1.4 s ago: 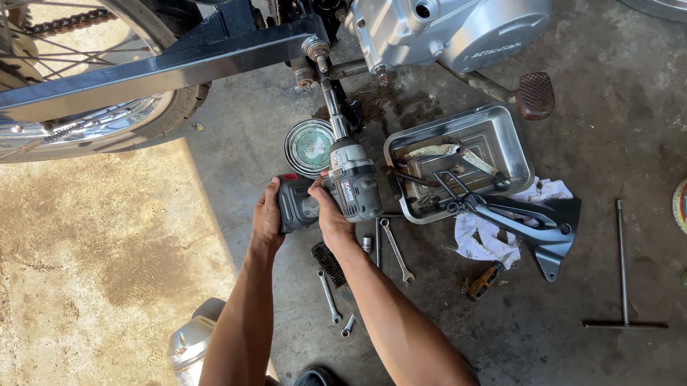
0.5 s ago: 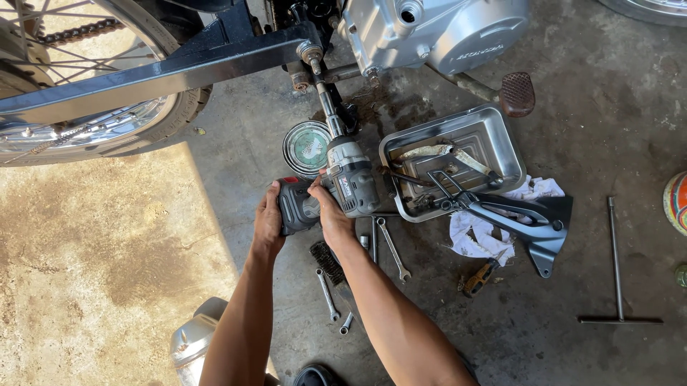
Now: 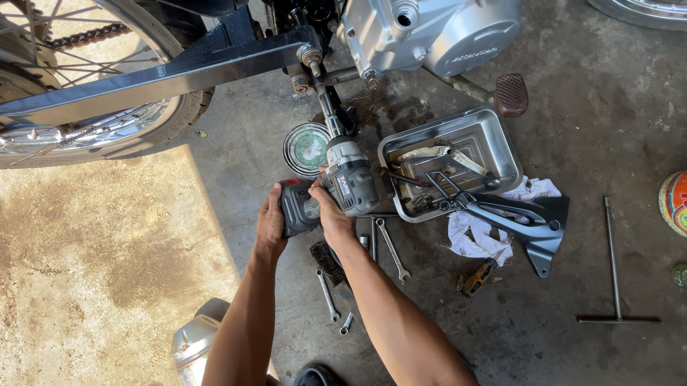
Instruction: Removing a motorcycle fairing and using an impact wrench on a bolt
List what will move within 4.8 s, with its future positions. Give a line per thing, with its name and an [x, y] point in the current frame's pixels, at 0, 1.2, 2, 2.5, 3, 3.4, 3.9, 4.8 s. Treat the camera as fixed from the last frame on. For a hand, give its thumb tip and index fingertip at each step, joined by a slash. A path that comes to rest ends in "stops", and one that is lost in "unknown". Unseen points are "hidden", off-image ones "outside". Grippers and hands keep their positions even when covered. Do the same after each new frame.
grey cordless impact wrench: [348, 176] [332, 206] [264, 286] [249, 292] [236, 298] [240, 296] [244, 292] [252, 288]
left hand: [286, 174]/[294, 184] [286, 190]/[295, 200] [226, 188]/[243, 184] [220, 183]/[230, 184] [199, 180]/[207, 180] [192, 180]/[193, 178] [213, 181]/[214, 181] [443, 197]/[443, 213]
right hand: [309, 187]/[317, 173] [294, 216]/[300, 214] [248, 286]/[255, 289] [233, 294]/[244, 302] [216, 304]/[232, 317] [236, 304]/[237, 301] [340, 297]/[324, 260] [555, 212]/[557, 208]

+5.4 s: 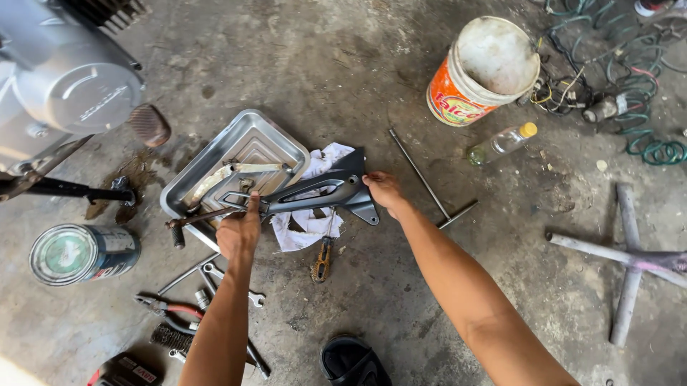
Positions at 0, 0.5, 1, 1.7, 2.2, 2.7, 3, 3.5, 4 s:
blue-grey motorcycle fairing panel: [311, 193] [312, 191] [191, 234] outside outside outside outside outside outside
left hand: [258, 201]/[247, 226] [256, 199]/[236, 221] [94, 273]/[88, 281] outside outside outside outside outside outside
right hand: [363, 176]/[366, 176] [363, 181]/[370, 175] [282, 215]/[284, 198] [13, 265]/[21, 227] outside outside outside outside outside

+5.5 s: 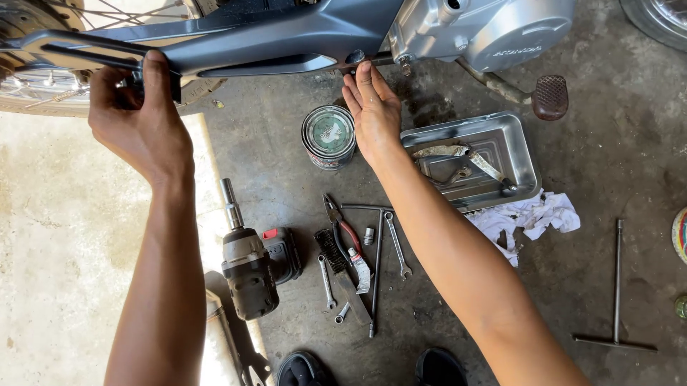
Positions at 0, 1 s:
blue-grey motorcycle fairing panel: [268, 45] [279, 56]
left hand: [149, 54]/[148, 86] [147, 103]/[161, 113]

